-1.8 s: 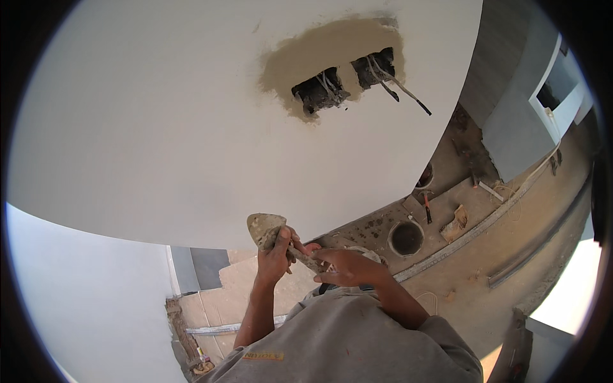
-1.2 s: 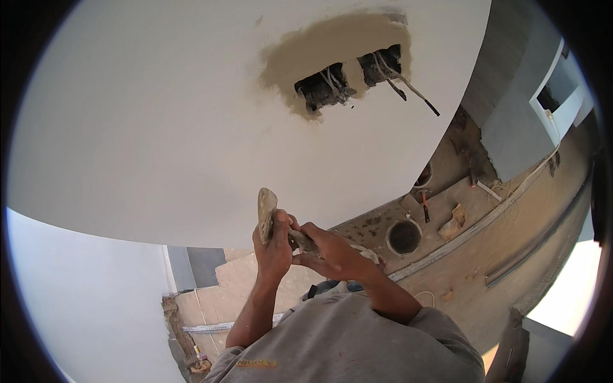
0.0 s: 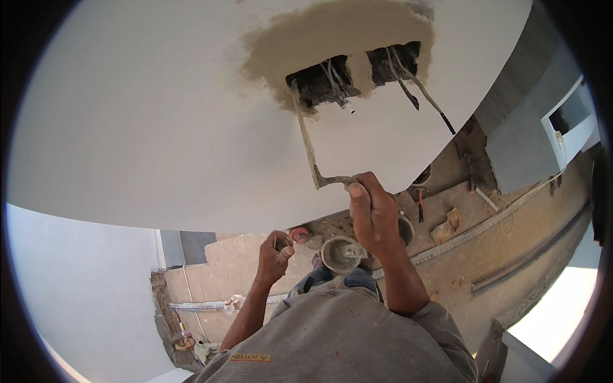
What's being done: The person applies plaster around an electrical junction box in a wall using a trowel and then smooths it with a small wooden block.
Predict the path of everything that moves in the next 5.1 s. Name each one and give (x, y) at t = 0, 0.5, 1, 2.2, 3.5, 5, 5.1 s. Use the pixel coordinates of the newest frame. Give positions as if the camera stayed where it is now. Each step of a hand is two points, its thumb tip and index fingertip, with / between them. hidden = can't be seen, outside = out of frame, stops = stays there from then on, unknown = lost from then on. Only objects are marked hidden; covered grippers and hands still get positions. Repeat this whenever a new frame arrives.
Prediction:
pointed metal trowel: (312, 161) (311, 160) (314, 158) (319, 248) (256, 272) (375, 252) (397, 226)
small wooden block: (282, 244) (280, 244) (278, 243) (292, 248) (238, 270) hidden hidden
left hand: (296, 251)/(290, 243) (293, 251)/(288, 244) (290, 248)/(286, 244) (283, 222)/(305, 233) (226, 251)/(235, 255) (315, 222)/(308, 233) (300, 247)/(291, 256)
right hand: (356, 186)/(352, 190) (355, 183)/(353, 187) (358, 179)/(356, 184) (344, 254)/(338, 270) (309, 96)/(307, 95) (394, 264)/(393, 255) (401, 251)/(397, 246)

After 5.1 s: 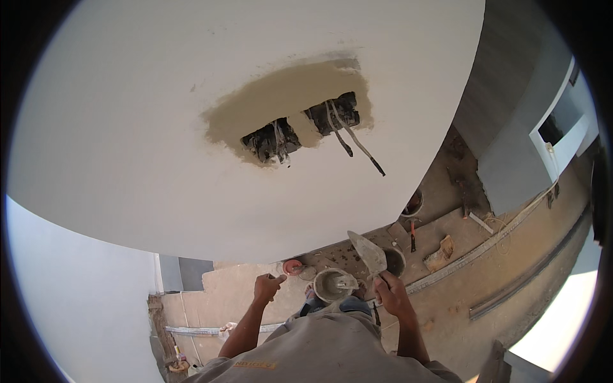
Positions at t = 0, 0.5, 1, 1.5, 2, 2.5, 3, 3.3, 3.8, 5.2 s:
pointed metal trowel: (373, 259) (394, 175) (383, 164) (384, 162) (383, 162) (415, 194) (356, 256) (316, 241) (313, 259) (242, 283)
left hand: (285, 277)/(277, 286) (271, 330)/(267, 335) (274, 320)/(271, 329) (274, 320)/(270, 329) (273, 318)/(269, 325) (274, 310)/(270, 316) (277, 313)/(274, 317) (274, 297)/(274, 298) (294, 282)/(297, 281) (257, 288)/(272, 285)
right hand: (377, 282)/(374, 277) (415, 189)/(415, 173) (404, 182)/(405, 168) (405, 181)/(406, 168) (404, 181)/(407, 168) (432, 216)/(432, 203) (367, 271)/(369, 272) (335, 265)/(341, 256) (321, 284)/(326, 281) (251, 196)/(264, 150)

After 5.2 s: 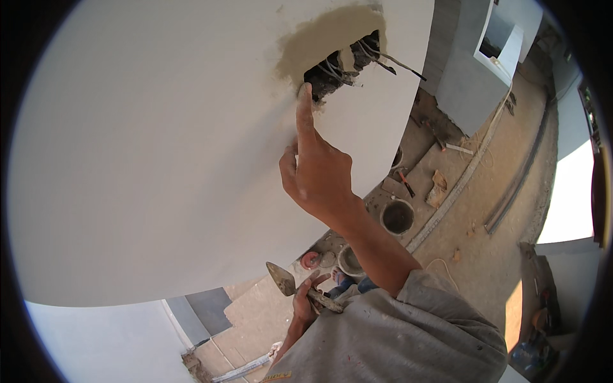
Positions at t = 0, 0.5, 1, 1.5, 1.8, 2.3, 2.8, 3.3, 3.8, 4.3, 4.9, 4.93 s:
pointed metal trowel: (288, 284) (293, 266) (339, 212) (305, 179) (293, 150) (283, 140) (278, 152) (282, 147) (290, 164) (302, 170) (291, 157) (291, 158)
left hand: (308, 280)/(318, 272) (325, 264)/(335, 251) (320, 267)/(326, 251) (299, 297)/(295, 307) (288, 313)/(292, 325) (289, 304)/(290, 315) (290, 309)/(290, 319) stops
right hand: (299, 155)/(315, 92) (349, 264)/(346, 250) (382, 272)/(377, 273) (340, 227)/(309, 235) (316, 200)/(287, 218) (306, 189)/(277, 206) (301, 206)/(271, 219) (300, 195)/(270, 209) (308, 209)/(282, 221) (315, 212)/(289, 219) (311, 200)/(282, 210) (311, 201)/(282, 211)

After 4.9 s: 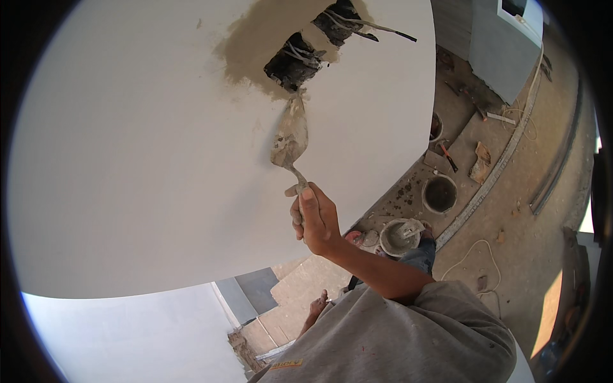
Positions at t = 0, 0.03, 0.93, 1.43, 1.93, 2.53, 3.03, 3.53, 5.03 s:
pointed metal trowel: (289, 146) (290, 147) (292, 143) (284, 147) (282, 144) (298, 137) (499, 213) (336, 136) (321, 133)
right hand: (310, 187)/(288, 198) (311, 188)/(289, 199) (311, 190)/(290, 199) (308, 190)/(286, 198) (304, 188)/(284, 196) (319, 177)/(298, 187) (488, 215)/(481, 217) (356, 172)/(356, 169) (340, 168)/(342, 170)

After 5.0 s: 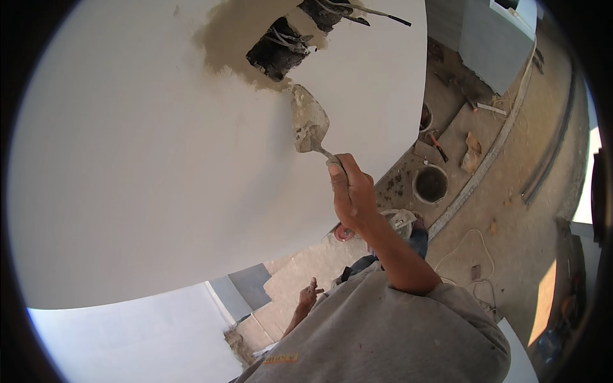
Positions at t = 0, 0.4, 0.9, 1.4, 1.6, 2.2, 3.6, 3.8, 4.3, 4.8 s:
pointed metal trowel: (310, 129) (302, 127) (308, 127) (298, 119) (267, 102) (272, 91) (241, 113) (267, 71) (235, 111) (270, 57)
right hand: (331, 166)/(334, 168) (323, 166)/(326, 168) (326, 167)/(330, 167) (311, 173)/(312, 171) (284, 163)/(287, 158) (290, 151)/(296, 152) (269, 171)/(282, 170) (280, 145)/(294, 147) (264, 171)/(280, 176) (276, 127)/(283, 139)

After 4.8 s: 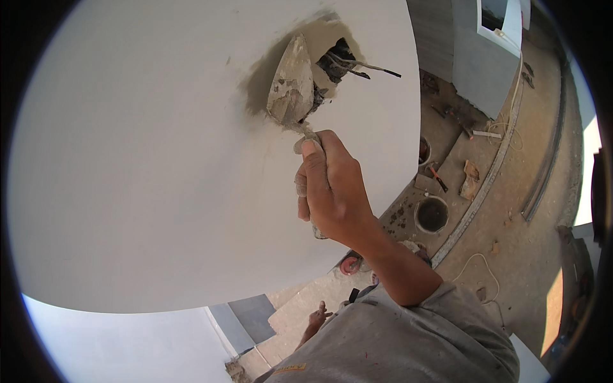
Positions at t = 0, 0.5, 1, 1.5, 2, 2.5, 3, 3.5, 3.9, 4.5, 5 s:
pointed metal trowel: (291, 98) (273, 106) (259, 128) (330, 177) (268, 149) (284, 164) (392, 252) (394, 269) (393, 257) stops
small wooden block: hidden hidden hidden hidden hidden hidden hidden (346, 309) (360, 278) (376, 278) (361, 274)
left hand: (323, 300)/(325, 310) (324, 299)/(325, 309) (326, 300)/(327, 310) (336, 295)/(340, 306) (333, 318)/(334, 328) (326, 301)/(331, 310) (343, 301)/(341, 307) (353, 298)/(353, 303) (346, 259)/(370, 265) (359, 250)/(369, 244) (329, 253)/(345, 260)
right hand: (304, 151)/(307, 161) (287, 163)/(298, 173) (328, 171)/(320, 183) (358, 206)/(352, 209) (289, 193)/(293, 194) (307, 204)/(306, 203) (389, 265)/(393, 260) (389, 287)/(389, 294) (396, 302)/(406, 302) (382, 280)/(383, 281) (356, 279)/(360, 272)

